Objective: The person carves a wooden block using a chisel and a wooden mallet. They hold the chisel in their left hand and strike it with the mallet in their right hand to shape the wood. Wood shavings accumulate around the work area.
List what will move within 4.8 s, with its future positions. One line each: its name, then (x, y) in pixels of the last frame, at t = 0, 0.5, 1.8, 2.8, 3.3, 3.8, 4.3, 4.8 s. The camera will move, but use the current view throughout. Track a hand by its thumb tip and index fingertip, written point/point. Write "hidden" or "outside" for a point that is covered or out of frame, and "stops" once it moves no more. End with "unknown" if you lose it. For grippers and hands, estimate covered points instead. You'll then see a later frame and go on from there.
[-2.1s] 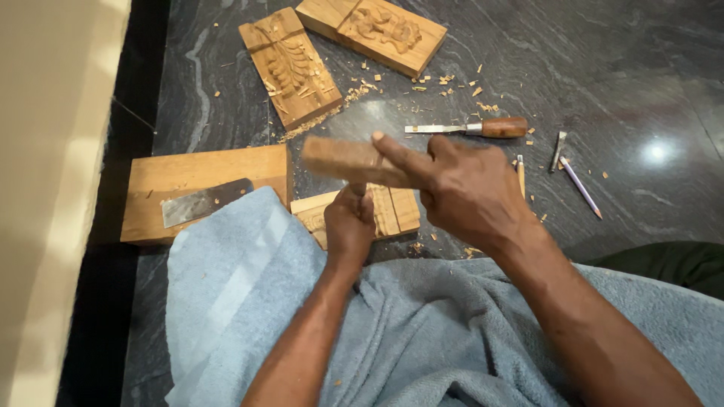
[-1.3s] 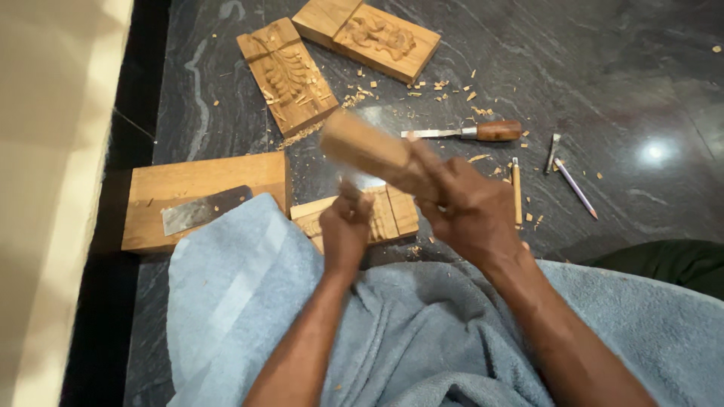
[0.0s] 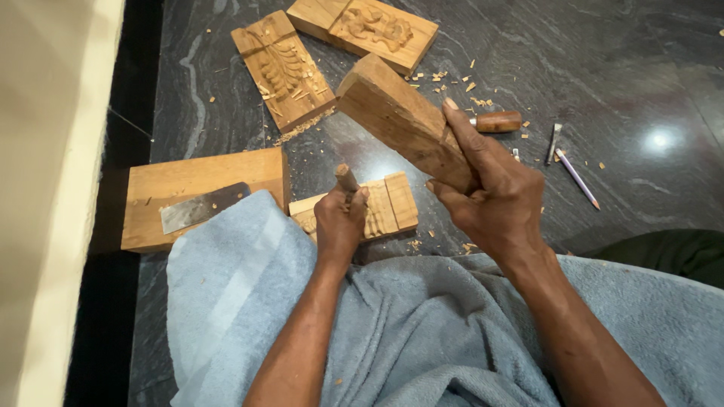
wooden block mallet: (409, 124) (366, 155) (412, 120) (438, 142) (448, 174) (448, 174) (448, 174) (439, 165)
small wooden-handled carving chisel: (348, 187) (358, 189) (346, 183) (318, 180) (316, 179) (312, 179) (327, 179) (342, 182)
light blue towel: (382, 321) (382, 321) (382, 321) (382, 321) (382, 321) (395, 306) (386, 314) (386, 314)
left hand: (364, 190)/(362, 195) (367, 191)/(365, 188) (362, 187)/(359, 201) (338, 176)/(345, 176) (333, 177)/(341, 178) (330, 176)/(337, 176) (344, 178)/(350, 183) (357, 186)/(357, 192)
right hand: (432, 183)/(451, 105) (414, 177)/(391, 135) (434, 177)/(452, 101) (437, 188)/(458, 139) (509, 252)/(556, 244) (547, 205)/(555, 204) (558, 216)/(544, 202) (456, 207)/(468, 172)

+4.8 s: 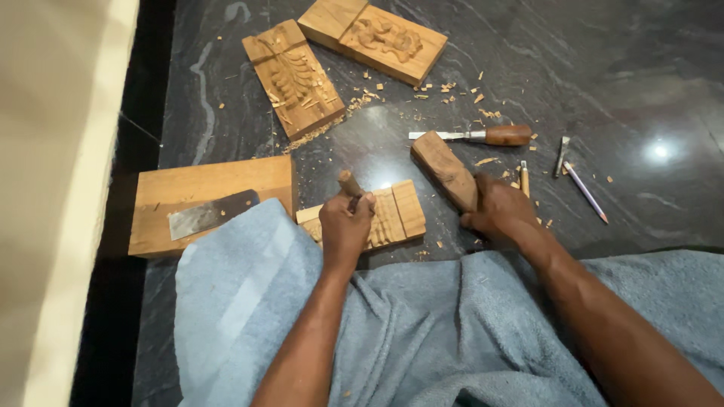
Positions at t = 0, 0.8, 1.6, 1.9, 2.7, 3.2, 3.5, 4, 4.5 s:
wooden block mallet: (450, 176) (395, 169) (446, 122) (452, 118) (395, 160) (437, 120) (423, 116) (390, 156) (397, 147)
left hand: (368, 195)/(368, 200) (375, 200)/(370, 197) (359, 189)/(362, 192) (372, 194)/(369, 195) (377, 195)/(373, 186) stops
right hand: (465, 218)/(477, 184) (434, 184)/(411, 139) (449, 183)/(477, 106) (457, 179)/(490, 101) (432, 189)/(417, 135) (452, 183)/(476, 102) (441, 181)/(465, 100) (424, 184)/(408, 129) (426, 183)/(422, 128)

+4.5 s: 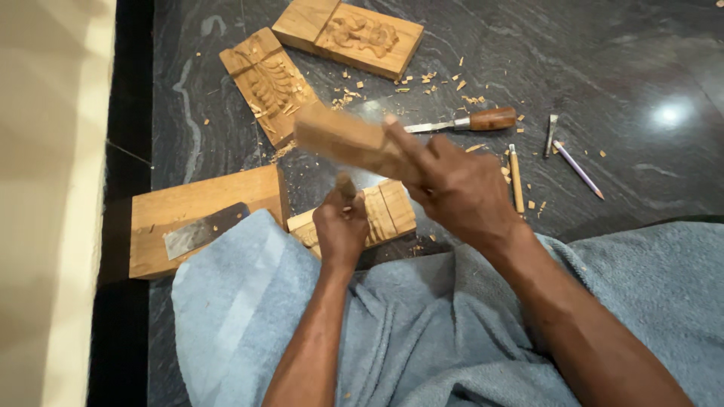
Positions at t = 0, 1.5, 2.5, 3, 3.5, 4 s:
wooden block mallet: (360, 144) (355, 155) (380, 108) (360, 144) (384, 122) (368, 131)
right hand: (403, 175)/(387, 121) (398, 190)/(379, 134) (409, 167)/(425, 90) (400, 184)/(387, 125) (418, 177)/(420, 103) (410, 181)/(403, 110)

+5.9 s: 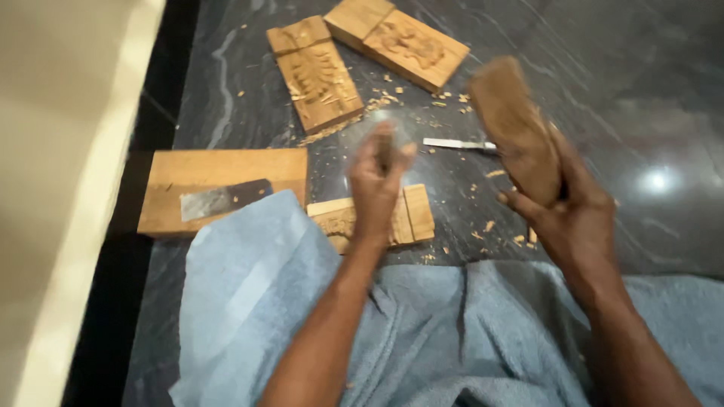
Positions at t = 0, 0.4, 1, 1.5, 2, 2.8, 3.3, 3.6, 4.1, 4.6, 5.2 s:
wooden block mallet: (520, 138) (548, 174) (528, 168) (528, 168) (526, 165) (511, 172) (506, 171) (507, 170) (490, 179) (502, 170) (485, 179)
small wooden-handled carving chisel: (385, 153) (433, 199) (429, 197) (428, 195) (427, 194) (434, 183) (425, 194) (428, 195) (419, 194) (427, 193) (418, 190)
left hand: (408, 149)/(393, 123) (473, 200)/(471, 170) (460, 192)/(461, 178) (459, 191)/(453, 162) (455, 194)/(447, 160) (454, 189)/(463, 174) (446, 190)/(450, 180) (448, 189)/(454, 179) (440, 191)/(442, 180) (451, 192)/(457, 183) (437, 186)/(442, 176)
right hand: (502, 197)/(553, 123) (514, 206)/(534, 191) (498, 208)/(523, 182) (499, 209)/(528, 181) (497, 212)/(538, 165) (492, 221)/(529, 166) (485, 218)/(523, 164) (488, 219)/(525, 166) (480, 223)/(514, 162) (487, 219)/(529, 158) (485, 222)/(518, 159)

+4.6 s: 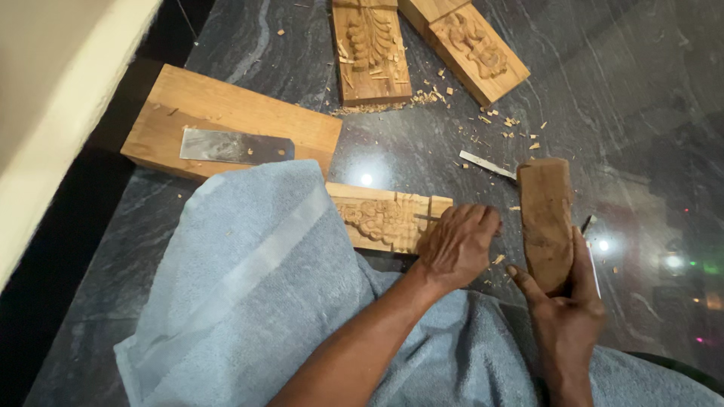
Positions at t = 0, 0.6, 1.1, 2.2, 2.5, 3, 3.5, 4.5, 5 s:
wooden block mallet: (546, 231) (523, 232) (557, 229) (524, 230) (546, 228) (544, 226) (550, 225) (537, 223) (535, 221)
small wooden-handled carving chisel: (456, 222) (452, 216) (468, 220) (452, 209) (456, 214) (452, 208) stops
left hand: (481, 230)/(491, 224) (472, 219)/(482, 212) (495, 229)/(503, 221) (474, 212)/(480, 206) (480, 223)/(496, 219) (476, 211)/(483, 204) (474, 209)/(483, 202) (473, 206)/(481, 196) (471, 203)/(479, 199)
right hand: (513, 272)/(577, 230) (506, 272)/(565, 227) (517, 267)/(583, 230) (502, 274)/(558, 228) (512, 268)/(577, 226) (509, 266)/(575, 226) (511, 264)/(581, 224) (506, 264)/(570, 222) (496, 258)/(559, 214)

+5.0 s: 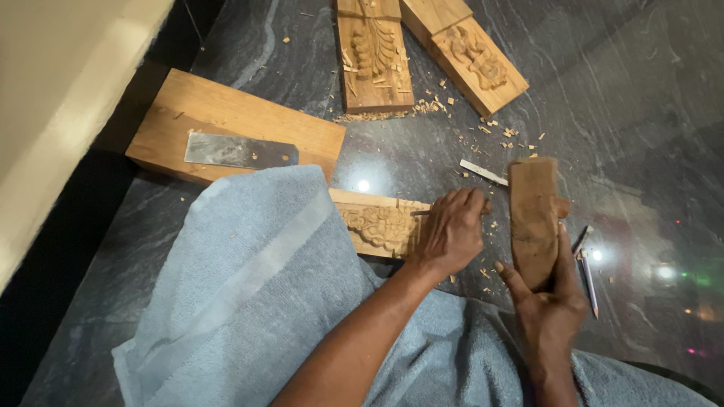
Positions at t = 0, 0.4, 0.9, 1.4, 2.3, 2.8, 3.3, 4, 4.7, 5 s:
wooden block mallet: (534, 228) (538, 229) (539, 229) (534, 230) (489, 250) (485, 247) (481, 250) (528, 232) (400, 154) (400, 151)
small wooden-handled carving chisel: (451, 210) (467, 209) (453, 206) (448, 184) (390, 184) (382, 171) (374, 196) (374, 195) (376, 188) (381, 191)
left hand: (472, 210)/(480, 206) (478, 220)/(495, 202) (474, 210)/(484, 202) (468, 194)/(482, 189) (398, 200)/(401, 199) (398, 186)/(398, 178) (398, 203)/(396, 195) (391, 204)/(394, 198) (397, 197)/(396, 201) (397, 195)/(393, 202)
right hand: (495, 265)/(557, 222) (501, 266)/(561, 227) (505, 265)/(568, 227) (500, 269)/(557, 230) (471, 285)/(505, 251) (468, 286)/(503, 253) (465, 289)/(501, 254) (497, 275)/(556, 233) (441, 154)/(407, 127) (438, 164)/(417, 129)

